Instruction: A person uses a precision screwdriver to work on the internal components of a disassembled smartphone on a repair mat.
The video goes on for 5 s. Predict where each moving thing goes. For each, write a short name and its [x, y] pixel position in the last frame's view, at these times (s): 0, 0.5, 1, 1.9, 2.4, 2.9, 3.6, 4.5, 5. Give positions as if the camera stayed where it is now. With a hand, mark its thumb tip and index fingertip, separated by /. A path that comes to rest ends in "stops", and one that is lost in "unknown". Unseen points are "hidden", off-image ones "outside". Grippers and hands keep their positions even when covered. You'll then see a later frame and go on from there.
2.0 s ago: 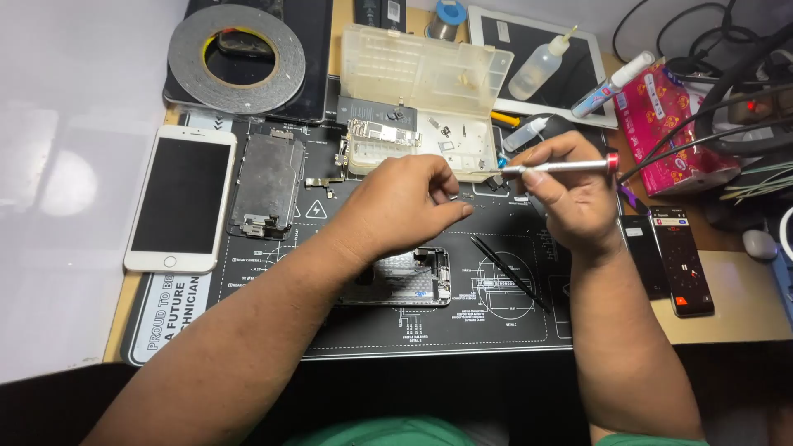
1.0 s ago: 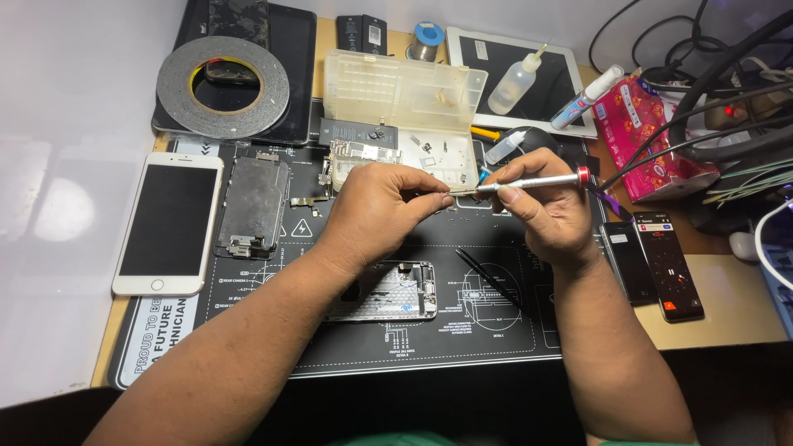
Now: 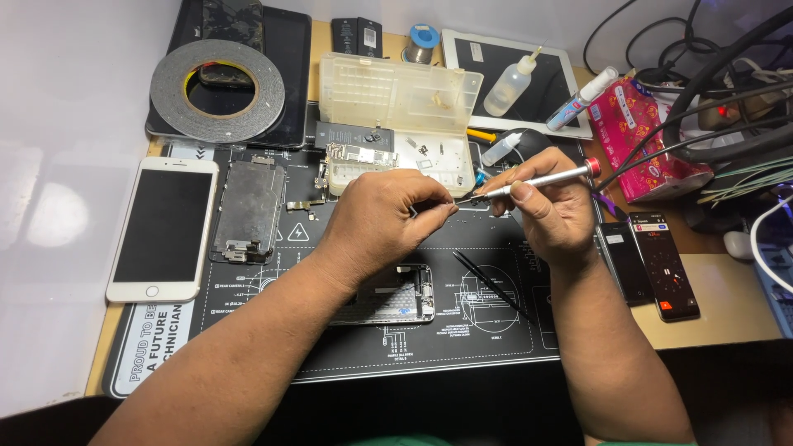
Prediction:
silver precision screwdriver with red cap: [537, 181] [540, 181] [534, 185] [536, 184] [528, 188] [526, 188] [556, 232] [485, 317] [485, 315]
left hand: [446, 204]/[452, 205] [428, 239]/[429, 237] [425, 222]/[426, 215] [450, 209]/[459, 203] [445, 209]/[454, 203] [445, 212]/[453, 205] [426, 271]/[420, 246] [422, 300]/[419, 259] [419, 297]/[418, 259]
right hand: [515, 186]/[513, 186] [518, 185]/[518, 185] [511, 190]/[511, 189] [516, 186]/[512, 183] [505, 188]/[503, 186] [502, 190]/[501, 187] [528, 237]/[536, 223] [456, 319]/[461, 312] [455, 316]/[461, 309]

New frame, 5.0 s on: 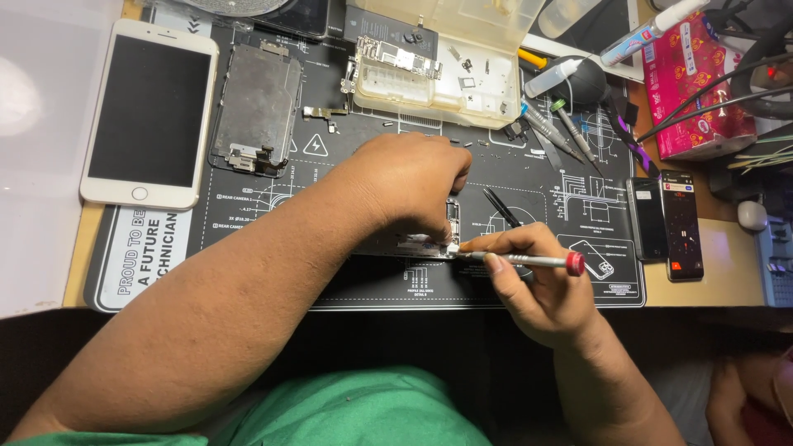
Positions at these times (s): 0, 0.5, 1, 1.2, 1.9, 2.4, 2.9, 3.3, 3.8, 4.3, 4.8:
silver precision screwdriver with red cap: [523, 260] [530, 242] [526, 239] [524, 239] [524, 239] [523, 240] [504, 229] [500, 223] [490, 219] [499, 216] [496, 214]
right hand: [489, 258]/[495, 252] [499, 240]/[501, 237] [494, 235]/[499, 230] [492, 235]/[497, 230] [494, 235]/[498, 230] [488, 236]/[497, 228] [468, 228]/[476, 228] [476, 244]/[539, 195] [493, 215]/[507, 196] [511, 206]/[526, 185] [501, 211]/[521, 183]

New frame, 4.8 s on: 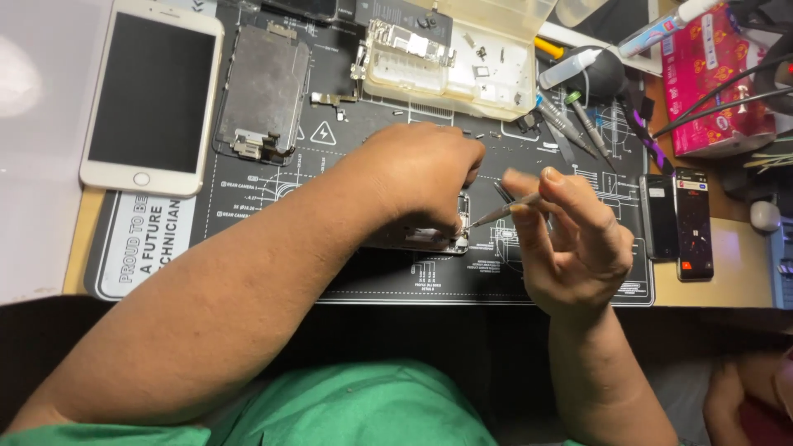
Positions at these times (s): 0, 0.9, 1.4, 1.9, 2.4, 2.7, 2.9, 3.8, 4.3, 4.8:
silver precision screwdriver with red cap: [511, 208] [656, 140] [602, 53] [603, 82] [581, 100] [596, 96] [598, 95] [628, 101] [621, 104] [621, 104]
left hand: [452, 226]/[456, 185] [448, 232]/[461, 187] [465, 218]/[456, 184] [473, 143]/[478, 118] [472, 153]/[466, 150] [469, 154]/[467, 151] [477, 139]/[474, 136] [518, 117]/[529, 110] stops
right hand: [515, 205]/[538, 176] [621, 129]/[616, 126] [569, 58]/[580, 47] [564, 90]/[572, 85] [539, 112]/[546, 108] [554, 107]/[562, 104] [556, 105]/[562, 103] [585, 106]/[602, 95] [573, 109]/[592, 100] [572, 109]/[591, 101]

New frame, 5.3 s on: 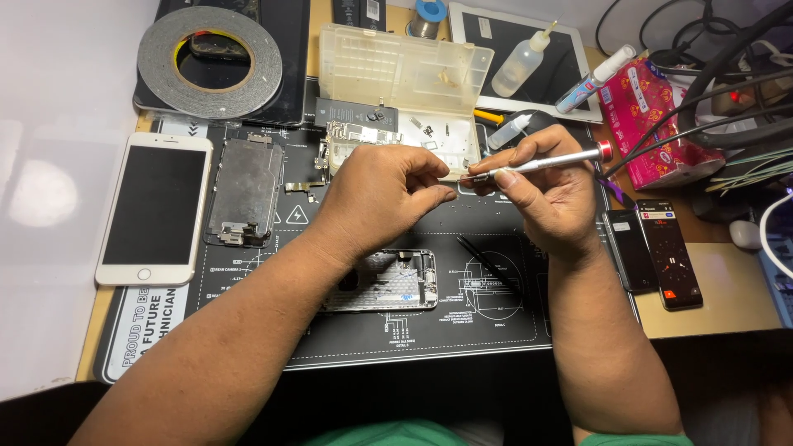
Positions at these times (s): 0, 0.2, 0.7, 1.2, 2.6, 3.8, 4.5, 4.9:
silver precision screwdriver with red cap: [539, 164] [552, 161] [503, 285] [496, 287] [472, 254] [460, 251] stops
left hand: [440, 187]/[444, 171] [421, 214]/[419, 204] [415, 292]/[414, 241] [417, 288]/[417, 242] [416, 285]/[418, 240] [394, 252]/[409, 243] [390, 258]/[410, 249] [391, 262]/[411, 246]
right hand: [500, 171]/[517, 164] [514, 168]/[528, 154] [467, 282]/[471, 271] [460, 285]/[464, 276] [445, 261]/[447, 261] [455, 253]/[475, 223] [447, 256]/[463, 222] [445, 257]/[476, 208]

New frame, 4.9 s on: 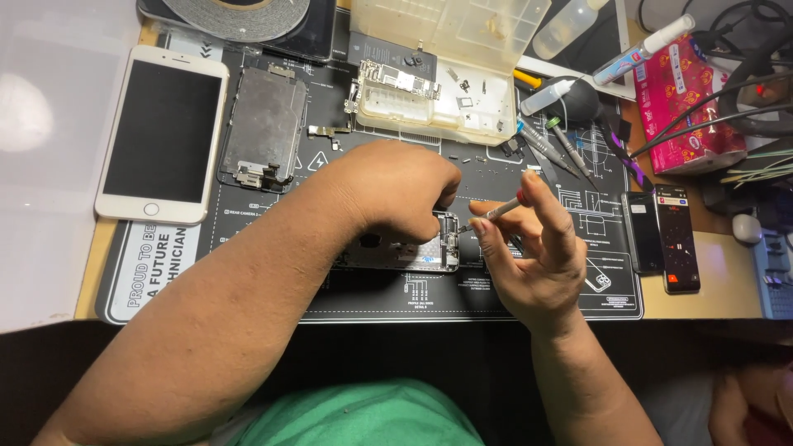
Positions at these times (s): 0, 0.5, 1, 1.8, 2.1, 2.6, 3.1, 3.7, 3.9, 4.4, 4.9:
silver precision screwdriver with red cap: [498, 212] [544, 265] [549, 265] [584, 182] [615, 104] [582, 98] [573, 98] [571, 107] [581, 109] [589, 129] [583, 131]
left hand: [418, 221]/[438, 207] [431, 242]/[440, 207] [438, 249]/[438, 205] [437, 251]/[440, 207] [435, 253]/[438, 205] [436, 251]/[438, 206] [436, 253]/[440, 204] [438, 253]/[440, 203] [438, 253]/[441, 203] [433, 193]/[435, 190] [432, 182]/[435, 189]
right hand: [480, 221]/[526, 170] [521, 268]/[527, 257] [513, 266]/[513, 256] [544, 181]/[548, 172] [580, 105]/[578, 95] [555, 100]/[555, 95] [544, 96]/[543, 90] [537, 103]/[535, 103] [545, 107]/[545, 110] [560, 144]/[560, 144] [552, 146]/[551, 139]

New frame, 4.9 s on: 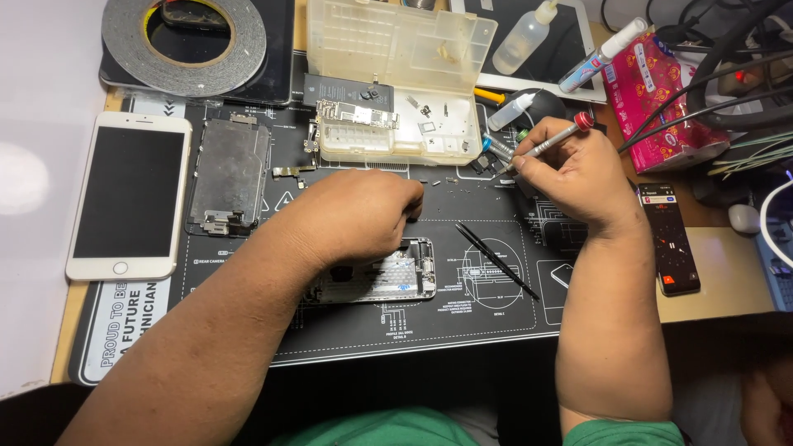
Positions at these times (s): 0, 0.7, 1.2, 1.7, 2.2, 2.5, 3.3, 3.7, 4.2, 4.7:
silver precision screwdriver with red cap: [548, 145] [545, 147] [527, 158] [524, 161] [523, 162] [561, 174] [488, 292] [485, 294] [483, 298] [459, 285]
left hand: [398, 212]/[405, 217] [428, 208]/[429, 191] [437, 202]/[437, 192] [438, 202]/[443, 193] [436, 201]/[439, 195] [418, 240]/[416, 220] [426, 278]/[424, 232] [429, 282]/[425, 231] [427, 280]/[424, 232] [427, 277]/[418, 234]
right hand: [520, 162]/[518, 155] [506, 158]/[507, 159] [484, 165]/[484, 171] [485, 167]/[485, 171] [483, 171]/[484, 172] [522, 181]/[521, 182] [456, 297]/[446, 289] [450, 297]/[447, 289] [444, 303]/[442, 285] [439, 298]/[490, 252]

